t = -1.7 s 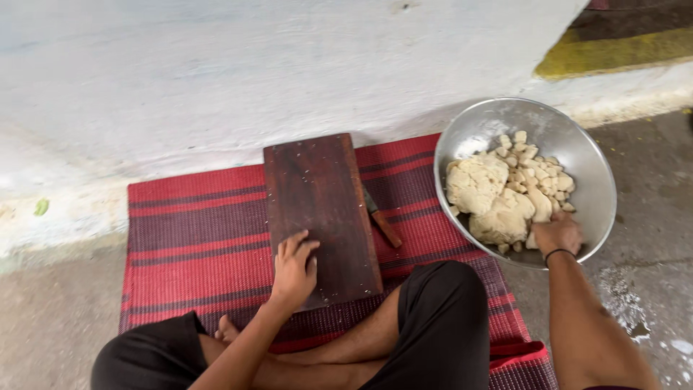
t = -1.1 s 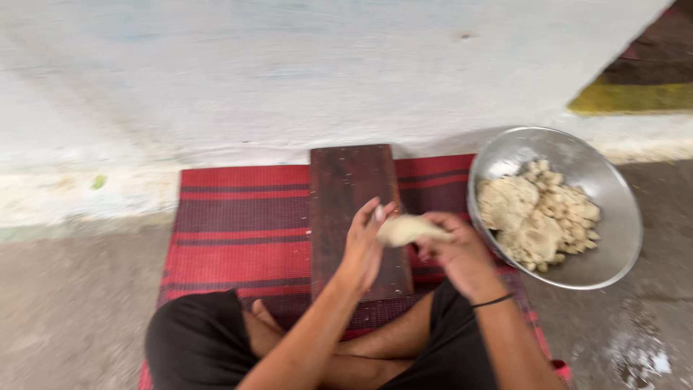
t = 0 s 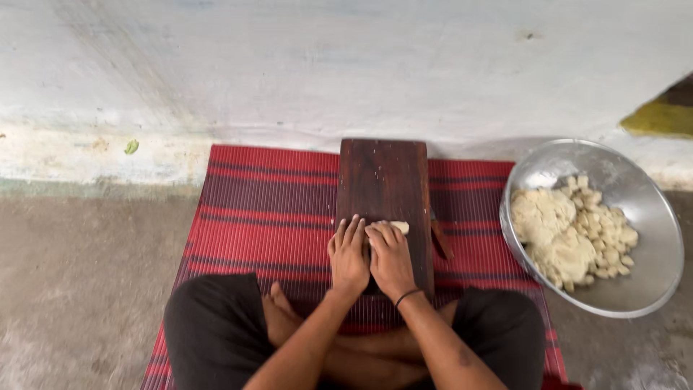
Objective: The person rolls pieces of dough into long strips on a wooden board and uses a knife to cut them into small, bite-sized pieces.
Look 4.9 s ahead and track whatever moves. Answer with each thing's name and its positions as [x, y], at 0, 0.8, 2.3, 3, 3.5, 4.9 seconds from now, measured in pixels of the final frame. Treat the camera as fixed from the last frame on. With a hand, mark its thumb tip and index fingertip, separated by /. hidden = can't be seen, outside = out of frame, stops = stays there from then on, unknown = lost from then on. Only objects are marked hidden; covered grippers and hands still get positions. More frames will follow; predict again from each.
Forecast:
strip of dough: [388, 227] [369, 223] [393, 245] [409, 243] [380, 249] [371, 260]
left hand: [363, 247]/[359, 225] [366, 193]/[361, 175] [395, 272]/[394, 259] [412, 265]/[407, 262] [382, 265]/[371, 250] [379, 284]/[378, 255]
right hand: [379, 246]/[374, 232] [370, 188]/[374, 174] [402, 236]/[400, 237] [406, 224]/[403, 217] [440, 213]/[415, 225] [386, 273]/[392, 245]

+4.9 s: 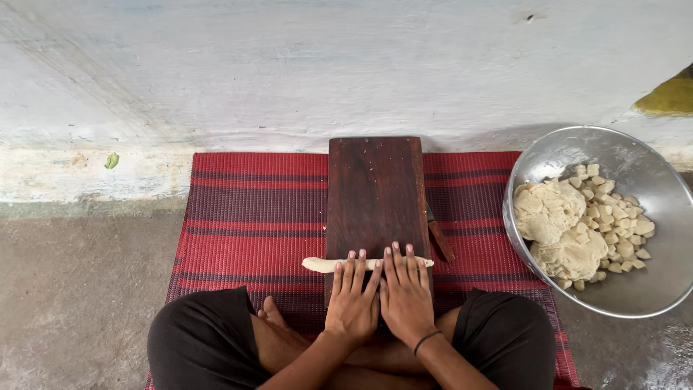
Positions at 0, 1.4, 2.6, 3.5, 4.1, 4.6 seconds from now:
strip of dough: [366, 264] [359, 253] [344, 241] [337, 215] [331, 221] [331, 215]
wooden-handled knife: [435, 231] [435, 231] [430, 225] [430, 228] [396, 226] [400, 227]
left hand: [375, 291]/[374, 258] [380, 269]/[373, 236] [389, 259]/[392, 233] [381, 194]/[380, 188] [382, 205]/[383, 204] [380, 206]/[379, 196]
right hand: [382, 279]/[389, 247] [402, 259]/[402, 247] [432, 251]/[434, 225] [430, 236]/[423, 238] [399, 248]/[404, 217] [403, 255]/[408, 224]

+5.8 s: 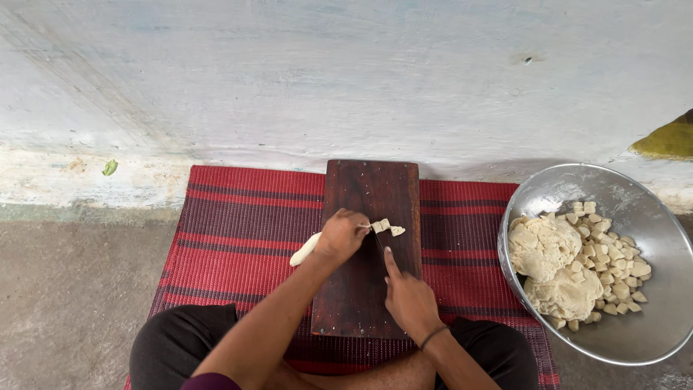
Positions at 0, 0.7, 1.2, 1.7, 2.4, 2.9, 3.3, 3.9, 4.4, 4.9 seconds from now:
strip of dough: [315, 241] [329, 239] [332, 236] [320, 242] [326, 238] [321, 237] [322, 238] [337, 243] [334, 245] [342, 243]
wooden-handled knife: [382, 249] [375, 247] [365, 259] [358, 256] [352, 253] [347, 256] [336, 248] [370, 232] [369, 256] [371, 268]
left hand: [364, 229]/[365, 219] [352, 232]/[352, 227] [343, 237]/[342, 234] [341, 240]/[339, 235] [331, 240]/[330, 234] [323, 242]/[323, 231] [322, 238]/[324, 235] [355, 246]/[360, 240] [357, 247]/[360, 242] [353, 248]/[353, 237]
right hand: [387, 280]/[390, 248] [379, 281]/[384, 248] [373, 293]/[375, 260] [363, 288]/[365, 255] [355, 286]/[360, 253] [352, 293]/[357, 259] [338, 274]/[342, 243] [370, 265]/[380, 235] [367, 285]/[377, 253] [370, 300]/[379, 265]

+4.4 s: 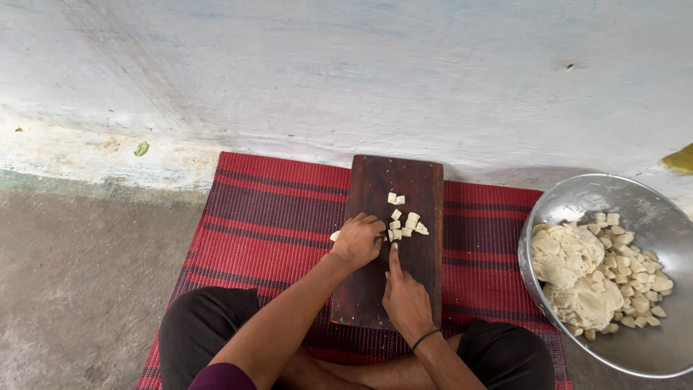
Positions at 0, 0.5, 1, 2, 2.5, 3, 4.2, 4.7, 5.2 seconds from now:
strip of dough: [355, 234] [364, 232] [367, 232] [357, 234] [365, 237] [360, 234] [365, 252] [369, 257] [374, 262]
wooden-handled knife: [390, 247] [393, 265] [376, 263] [358, 258] [359, 244] [363, 265] [427, 240] [430, 232] [449, 268]
left hand: [378, 237]/[381, 233] [375, 238]/[376, 228] [370, 236]/[371, 231] [360, 236]/[361, 232] [361, 237]/[364, 234] [360, 242]/[359, 224] [389, 267]/[375, 234] [380, 203]/[360, 180] [383, 264]/[369, 239]
right hand: [387, 276]/[398, 245] [389, 290]/[400, 257] [382, 291]/[391, 259] [371, 274]/[376, 244] [374, 269]/[382, 238] [379, 290]/[384, 258] [411, 266]/[435, 243] [414, 267]/[439, 247] [420, 267]/[442, 253]

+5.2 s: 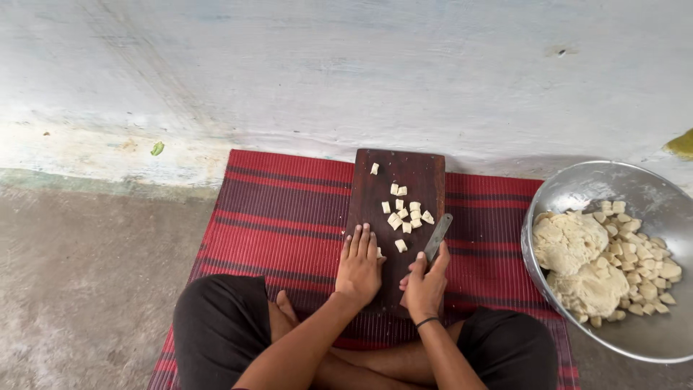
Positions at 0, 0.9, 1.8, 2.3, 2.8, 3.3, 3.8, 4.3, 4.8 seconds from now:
strip of dough: [374, 252] [366, 263] [413, 219] [416, 220] [414, 251] [407, 239] [404, 273] [411, 266] [378, 263]
left hand: [382, 254]/[369, 230] [333, 211]/[366, 231] [397, 190]/[406, 169] [409, 214]/[428, 210] [412, 225]/[419, 239] [395, 260]/[399, 262] [403, 277]/[400, 283] [391, 269]/[401, 256] [366, 257]/[365, 235]
right hand: [419, 256]/[441, 243] [386, 273]/[377, 265] [440, 208]/[429, 185] [437, 202]/[419, 175] [456, 209]/[433, 237] [437, 213]/[417, 215] [466, 224]/[446, 258] [460, 228]/[443, 256] [434, 242]/[425, 239]

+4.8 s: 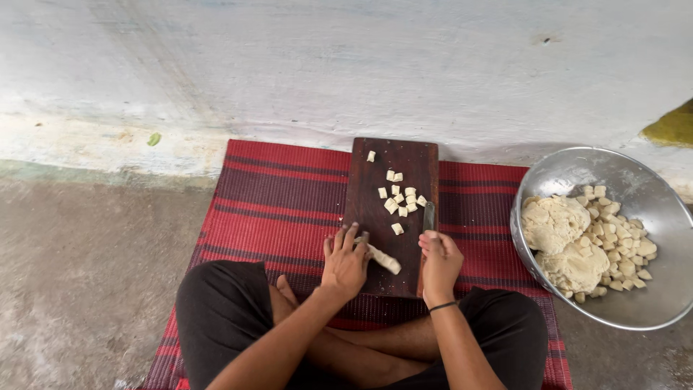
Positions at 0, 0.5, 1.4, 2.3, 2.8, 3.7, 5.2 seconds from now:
strip of dough: [379, 257] [371, 224] [374, 220] [367, 220] [381, 221] [368, 221] [352, 222]
wooden-handled knife: [427, 236] [429, 233] [430, 233] [396, 235] [389, 229] [381, 238] [367, 228]
left hand: [367, 252]/[365, 230] [411, 227]/[388, 198] [394, 235]/[387, 213] [383, 223]/[384, 216] [377, 223]/[379, 223] [367, 221]/[368, 217] [348, 228]/[347, 223]
right hand: [432, 234]/[423, 232] [420, 249]/[435, 233] [425, 245]/[431, 241] [400, 254]/[401, 237] [392, 240]/[393, 223] [387, 260]/[388, 240] [370, 248]/[373, 230]

